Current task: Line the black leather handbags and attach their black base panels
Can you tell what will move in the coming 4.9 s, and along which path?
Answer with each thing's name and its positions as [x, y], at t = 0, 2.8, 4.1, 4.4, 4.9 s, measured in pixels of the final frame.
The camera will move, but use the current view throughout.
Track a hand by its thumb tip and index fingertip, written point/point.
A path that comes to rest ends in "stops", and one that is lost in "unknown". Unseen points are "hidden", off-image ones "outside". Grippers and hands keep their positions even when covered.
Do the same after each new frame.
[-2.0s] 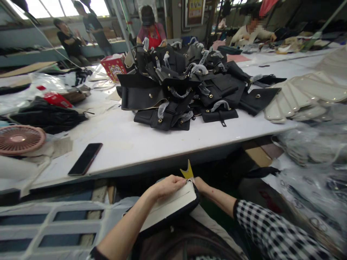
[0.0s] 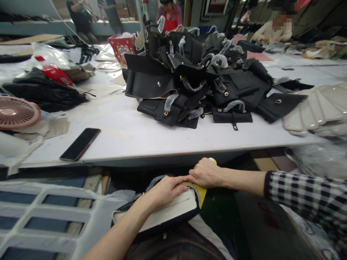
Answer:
black handbag with cream lining: [160, 214] hidden [154, 214] [143, 227] [144, 231]
yellow scraper with white handle: [203, 183] [127, 195] [118, 198] [119, 199] [123, 199]
right hand: [187, 177]/[196, 176] [104, 202]/[123, 194] [92, 224]/[113, 203] [91, 223]/[113, 203] [95, 220]/[119, 202]

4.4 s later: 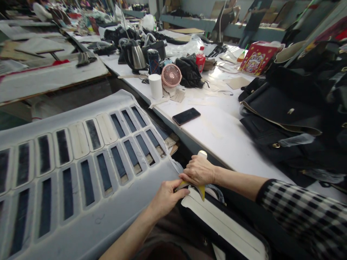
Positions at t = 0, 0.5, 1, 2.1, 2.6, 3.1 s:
yellow scraper with white handle: [200, 179] [203, 182] [209, 194] [210, 184] [203, 178] [197, 182]
left hand: [190, 191]/[189, 192] [189, 191]/[186, 197] [189, 186]/[193, 197] [191, 188]/[195, 182] [194, 187]/[197, 187] [194, 187]/[196, 193]
right hand: [181, 176]/[191, 176] [183, 176]/[194, 179] [190, 181]/[199, 190] [205, 164]/[199, 179] [196, 185]/[190, 176] [194, 187]/[188, 177]

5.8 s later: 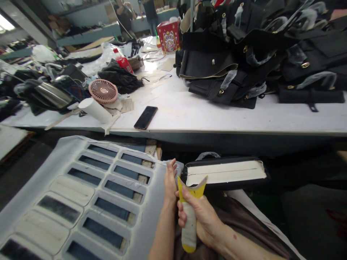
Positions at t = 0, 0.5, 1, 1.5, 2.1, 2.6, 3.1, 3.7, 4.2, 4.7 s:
black handbag with cream lining: [226, 173] [228, 174] [229, 174] [234, 176] [231, 179] [225, 175] [225, 175] [224, 174] [224, 176] [227, 175]
yellow scraper with white handle: [190, 211] [194, 210] [196, 209] [204, 203] [255, 117] [252, 115] stops
right hand: [183, 186]/[178, 194] [188, 185]/[182, 196] [190, 185]/[186, 197] [202, 193]/[196, 205] [258, 122]/[256, 116] [268, 127]/[258, 128] [264, 156]/[250, 152] [267, 159]/[254, 152] [272, 165]/[258, 156] [265, 164]/[252, 156]

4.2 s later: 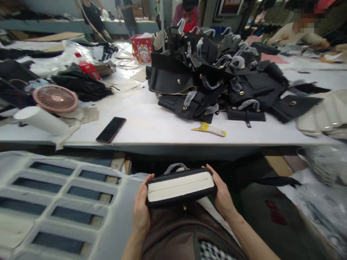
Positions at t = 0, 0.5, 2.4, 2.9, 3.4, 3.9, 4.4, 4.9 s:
clear plastic bag of black panels: [328, 213] [328, 213] [328, 213] outside outside outside outside hidden
black fabric strip: [282, 181] [282, 181] [282, 181] [282, 181] [282, 181] [282, 181] [296, 185] [312, 188]
right hand: [216, 173]/[209, 165] [213, 173]/[206, 165] [274, 203]/[276, 192] outside outside outside outside outside

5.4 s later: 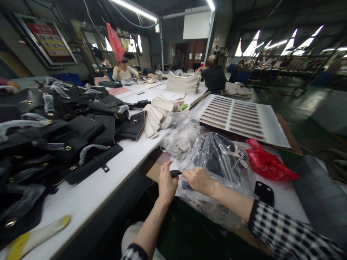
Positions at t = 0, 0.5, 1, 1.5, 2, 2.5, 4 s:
clear plastic bag of black panels: [218, 173] [223, 169] [223, 169] [225, 171] [222, 172] [222, 172] [219, 161]
black fabric strip: [175, 173] [179, 181] [184, 181] [181, 176] [184, 168] [185, 169] [174, 179]
left hand: [174, 175]/[173, 163] [180, 180]/[172, 180] [180, 175]/[174, 176] [186, 182]/[177, 168] [184, 168]/[183, 171] [181, 165]/[178, 171] [205, 179]/[210, 176]
right hand: [184, 176]/[185, 177] [191, 179]/[194, 182] [200, 178]/[204, 180] [197, 172]/[201, 175] [191, 167]/[197, 172] [196, 168]/[203, 173] [216, 159]/[216, 154]

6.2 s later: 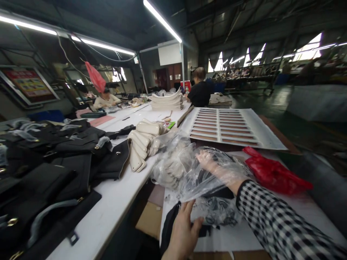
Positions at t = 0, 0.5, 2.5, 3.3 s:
clear plastic bag of black panels: [209, 184] [224, 195] [217, 259] hidden
black studded base panel: hidden [209, 215] [202, 246] hidden
left hand: [198, 220]/[196, 200] [194, 186]/[192, 189] unknown
right hand: [200, 157]/[198, 156] [224, 239]/[215, 239] [177, 216]/[186, 211] unknown

